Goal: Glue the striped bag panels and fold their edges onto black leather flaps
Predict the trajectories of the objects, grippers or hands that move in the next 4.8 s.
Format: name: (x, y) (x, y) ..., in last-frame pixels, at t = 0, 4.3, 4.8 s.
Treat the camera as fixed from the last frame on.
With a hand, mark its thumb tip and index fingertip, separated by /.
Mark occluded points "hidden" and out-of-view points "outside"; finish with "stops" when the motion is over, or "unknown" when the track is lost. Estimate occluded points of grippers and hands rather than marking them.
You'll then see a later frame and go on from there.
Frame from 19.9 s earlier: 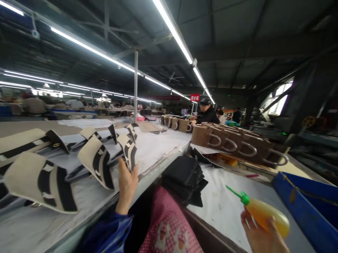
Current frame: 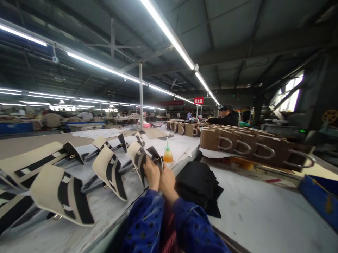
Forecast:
black leather flap: hidden (169, 246) outside
right hand: (157, 171)/(161, 166) (181, 233)/(179, 230) outside

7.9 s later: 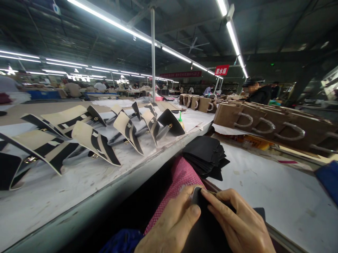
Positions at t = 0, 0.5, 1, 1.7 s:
beige and black striped bag panel: (194, 191) (203, 191) (201, 196) (201, 200)
black leather flap: (209, 227) (202, 223) (205, 226) (209, 225)
left hand: (194, 203)/(192, 186) (182, 196)/(187, 190) (180, 198)/(183, 192) (180, 204)/(191, 196)
right hand: (215, 205)/(202, 190) (218, 196)/(218, 184) (221, 194)/(223, 190) (224, 193)/(226, 190)

